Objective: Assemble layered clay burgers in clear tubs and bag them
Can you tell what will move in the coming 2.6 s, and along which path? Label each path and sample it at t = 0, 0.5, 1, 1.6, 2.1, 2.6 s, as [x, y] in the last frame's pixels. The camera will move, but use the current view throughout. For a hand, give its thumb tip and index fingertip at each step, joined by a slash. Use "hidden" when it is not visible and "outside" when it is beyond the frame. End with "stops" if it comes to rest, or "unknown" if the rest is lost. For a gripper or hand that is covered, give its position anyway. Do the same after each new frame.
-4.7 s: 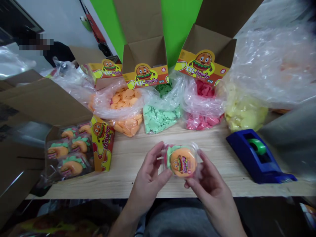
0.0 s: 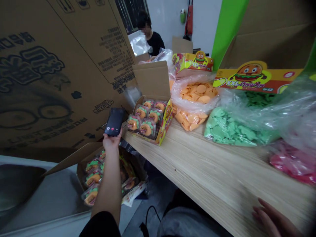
burger display box with clear plastic inside: [262, 63] [262, 63] [262, 63] [270, 46] [276, 82] hidden

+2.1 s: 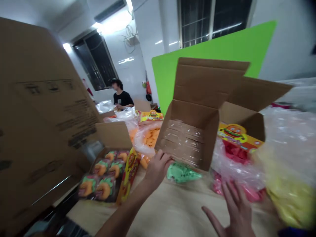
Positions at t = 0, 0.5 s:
left hand: [172, 159]/[171, 159] [119, 127]/[119, 121]

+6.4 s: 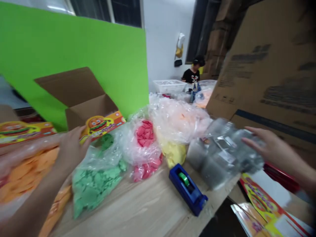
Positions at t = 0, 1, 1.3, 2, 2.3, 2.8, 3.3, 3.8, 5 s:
stack of clear clamshell tubs: [217, 146] [227, 152] [228, 153] [222, 154] [221, 152] [224, 156] [228, 152] [192, 159] outside
left hand: [93, 136]/[90, 126] [130, 188]/[132, 180] [129, 191]/[130, 184] [212, 172]/[217, 160] [206, 154]/[212, 151] [190, 156]/[192, 154] [216, 172]/[217, 166] [191, 170]/[193, 164] outside

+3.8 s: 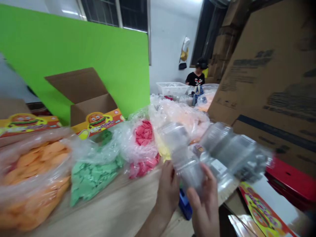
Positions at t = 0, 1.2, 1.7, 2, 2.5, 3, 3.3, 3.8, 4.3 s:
stack of clear clamshell tubs: [184, 158] outside outside outside outside [131, 230] [136, 225] [129, 229] outside
left hand: [181, 169]/[184, 164] [80, 229]/[85, 229] outside outside [77, 236]/[79, 236] outside/[45, 234] outside outside [95, 226]/[95, 232]
right hand: [192, 186]/[201, 164] outside/[116, 234] unknown

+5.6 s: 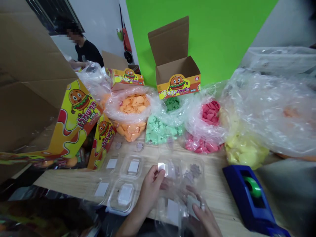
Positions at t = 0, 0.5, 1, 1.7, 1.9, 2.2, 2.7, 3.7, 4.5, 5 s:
stack of clear clamshell tubs: [193, 192] [193, 195] [209, 200] [205, 197] [200, 199] [201, 198] [218, 205] hidden [227, 204] [211, 194]
clear clamshell tub: [168, 188] [172, 189] [154, 184] [206, 186] stops
clear clamshell tub: hidden hidden hidden hidden [193, 184] [192, 179] [183, 185] [194, 189] stops
left hand: [165, 170]/[164, 175] [166, 171]/[166, 177] [147, 170]/[142, 161] [179, 171]/[179, 173] [184, 170]/[183, 169] [186, 170]/[184, 166] [172, 168]/[174, 154] outside [219, 157]/[226, 146] [216, 194]/[218, 185]
right hand: [196, 204]/[188, 189] [199, 214]/[188, 194] [219, 212]/[207, 197] [214, 217]/[200, 193] [206, 227]/[194, 197] [214, 224]/[195, 195] [223, 211]/[213, 204] outside [230, 207]/[247, 195] [225, 199]/[222, 184]

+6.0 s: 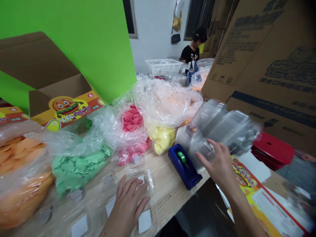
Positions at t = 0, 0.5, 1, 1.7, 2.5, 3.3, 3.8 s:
clear clamshell tub: [203, 145] [211, 133] [198, 148] [178, 171] [169, 189] stops
left hand: [146, 197]/[148, 187] [169, 184]/[174, 176] [179, 169]/[175, 155] [159, 168]/[155, 166] [163, 172]/[156, 172] [156, 153]/[154, 159] unknown
right hand: [198, 152]/[208, 140] [205, 148]/[221, 135] unknown

